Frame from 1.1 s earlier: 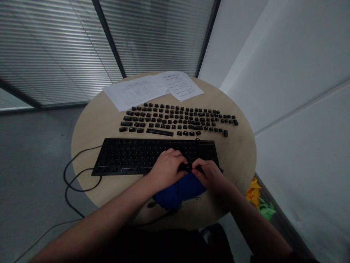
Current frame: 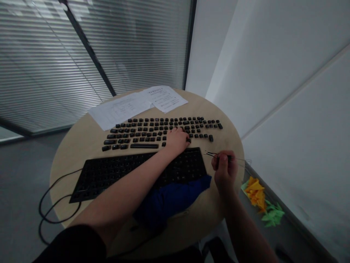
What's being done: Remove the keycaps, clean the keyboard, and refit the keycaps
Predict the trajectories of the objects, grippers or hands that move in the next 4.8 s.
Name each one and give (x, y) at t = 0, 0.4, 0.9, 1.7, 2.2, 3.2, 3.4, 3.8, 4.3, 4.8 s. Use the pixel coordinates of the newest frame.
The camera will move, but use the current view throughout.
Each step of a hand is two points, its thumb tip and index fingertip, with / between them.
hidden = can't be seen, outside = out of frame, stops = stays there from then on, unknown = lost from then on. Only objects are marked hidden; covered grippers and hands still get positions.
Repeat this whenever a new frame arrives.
wire keycap puller: (223, 157) (210, 160) (190, 175) (189, 179) (196, 170) (223, 157) (221, 158) (197, 172) (194, 180) (198, 177)
small black keycap: hidden hidden hidden hidden (182, 176) (193, 140) stops
left hand: (188, 143)/(187, 141) (184, 145)/(184, 140) (175, 185)/(177, 178) (176, 183)/(178, 179) (178, 180)/(179, 178) (192, 142)/(192, 139) (192, 142)/(192, 137) (178, 184)/(182, 177) (181, 183)/(182, 177) (182, 182)/(182, 178)
right hand: (223, 154)/(220, 158) (206, 160)/(206, 163) (184, 178)/(184, 180) (183, 184)/(183, 186) (188, 173)/(190, 177) (222, 154)/(220, 156) (220, 156)/(218, 159) (193, 171)/(191, 177) (189, 181)/(188, 185) (194, 176)/(191, 182)

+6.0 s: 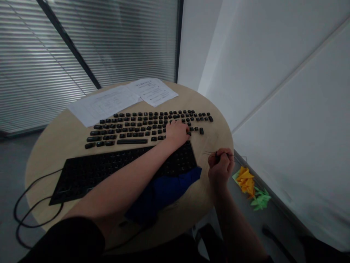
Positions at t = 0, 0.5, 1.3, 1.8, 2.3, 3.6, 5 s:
wire keycap puller: (221, 155) (195, 162) (197, 161) (193, 168) (199, 167) (226, 160) (211, 130)
wide black keycap: hidden hidden hidden (179, 170) hidden (199, 130) (200, 130)
left hand: (189, 135)/(187, 131) (174, 175)/(178, 167) (177, 174)/(179, 167) (178, 175)/(179, 168) (180, 169)/(180, 169) (196, 133)/(193, 132) (197, 132)/(195, 132)
right hand: (221, 153)/(219, 157) (190, 163)/(188, 168) (192, 162)/(189, 166) (189, 169)/(187, 173) (195, 165)/(192, 169) (228, 157)/(225, 160) (206, 130)/(207, 130)

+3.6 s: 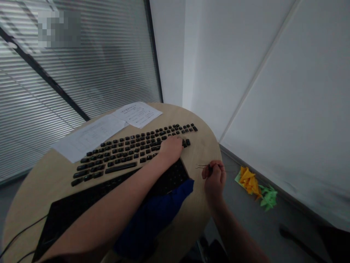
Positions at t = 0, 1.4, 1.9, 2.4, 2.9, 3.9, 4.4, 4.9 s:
wire keycap puller: (212, 167) (196, 141) (190, 141) (193, 139) (204, 137) (193, 145) (189, 145) (198, 159)
wide black keycap: (184, 144) (187, 143) (186, 154) (188, 152) (191, 151) (185, 147) (183, 146) (182, 147)
left hand: (182, 147)/(180, 146) (184, 145)/(182, 146) (175, 157)/(176, 158) (189, 153)/(188, 153) (190, 152)/(189, 150) (159, 163)/(163, 157) (147, 200)/(157, 198) (169, 188)/(174, 187)
right hand: (214, 164)/(212, 167) (192, 142)/(193, 141) (190, 145)/(187, 143) (191, 142)/(189, 139) (199, 138)/(201, 137) (189, 149)/(190, 148) (187, 148)/(185, 146) (191, 156)/(191, 160)

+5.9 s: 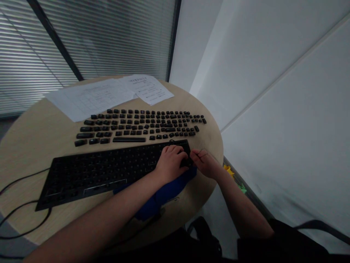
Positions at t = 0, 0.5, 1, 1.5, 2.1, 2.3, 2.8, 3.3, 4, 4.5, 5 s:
wire keycap puller: (198, 158) (199, 160) (198, 160) (201, 164) (206, 168) (215, 167) (223, 162) (224, 163) (223, 163) (209, 156) (204, 159)
black keycap: hidden hidden hidden hidden (190, 162) (193, 157) (199, 133) (197, 133) (199, 133) (199, 137) (199, 137)
left hand: (186, 168)/(186, 159) (187, 168)/(186, 160) (187, 168)/(186, 160) (186, 167)/(186, 160) (191, 165)/(191, 163) (193, 159)/(193, 156) (199, 135)/(197, 134) (199, 136)/(195, 133) (199, 133)/(197, 134) (170, 143)/(168, 142) unknown
right hand: (190, 155)/(192, 161) (193, 155)/(194, 162) (191, 159)/(192, 165) (197, 156)/(197, 165) (204, 162)/(201, 170) (215, 159)/(211, 168) (224, 157)/(218, 165) (224, 158)/(217, 167) (222, 158)/(216, 166) (206, 155)/(202, 154) unknown

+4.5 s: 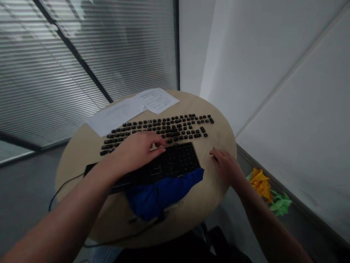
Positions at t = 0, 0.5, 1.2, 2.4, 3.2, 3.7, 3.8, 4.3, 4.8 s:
black keyboard: (145, 169) (145, 169) (145, 169) (139, 173) (135, 175) (133, 178) (133, 178) (138, 175) (134, 175)
blue cloth: (161, 193) (161, 193) (158, 199) (97, 173) (177, 160) (184, 163) (180, 164) (91, 192) (189, 163)
wire keycap puller: (215, 158) (213, 160) (210, 164) stops
left hand: (165, 148)/(165, 147) outside (77, 210)/(82, 203) (94, 201)/(85, 167) (95, 198)/(90, 168) (90, 211)/(90, 169) (89, 213)/(91, 169) (89, 203)/(86, 167) (92, 200)/(90, 166)

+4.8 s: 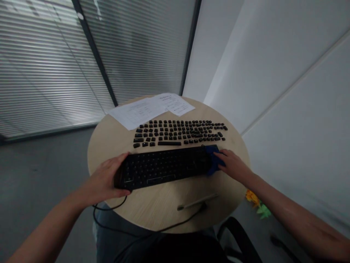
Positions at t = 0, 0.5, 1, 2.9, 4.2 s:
black keyboard: (170, 166) (173, 165) (169, 165) (179, 157) (177, 153)
blue cloth: (213, 159) (120, 189) (212, 161) (223, 146) (121, 170)
left hand: (127, 189)/(128, 154) (125, 187)/(126, 154) (127, 187)/(128, 154) (120, 162)/(127, 163) (108, 141)/(130, 149)
right hand: (218, 165)/(211, 155) (128, 179)/(126, 176) (219, 165)/(213, 157) (227, 142)/(222, 143) (127, 173)/(121, 166)

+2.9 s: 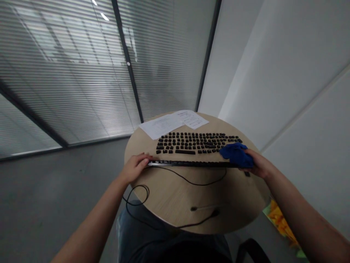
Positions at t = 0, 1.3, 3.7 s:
black keyboard: (194, 164) (192, 158) (187, 158)
blue cloth: (236, 155) (149, 167) (255, 162)
left hand: (149, 160)/(153, 163) (143, 144)/(155, 152) (146, 146)/(155, 149)
right hand: (241, 151)/(236, 152) (153, 169)/(149, 164) (252, 161)/(247, 153)

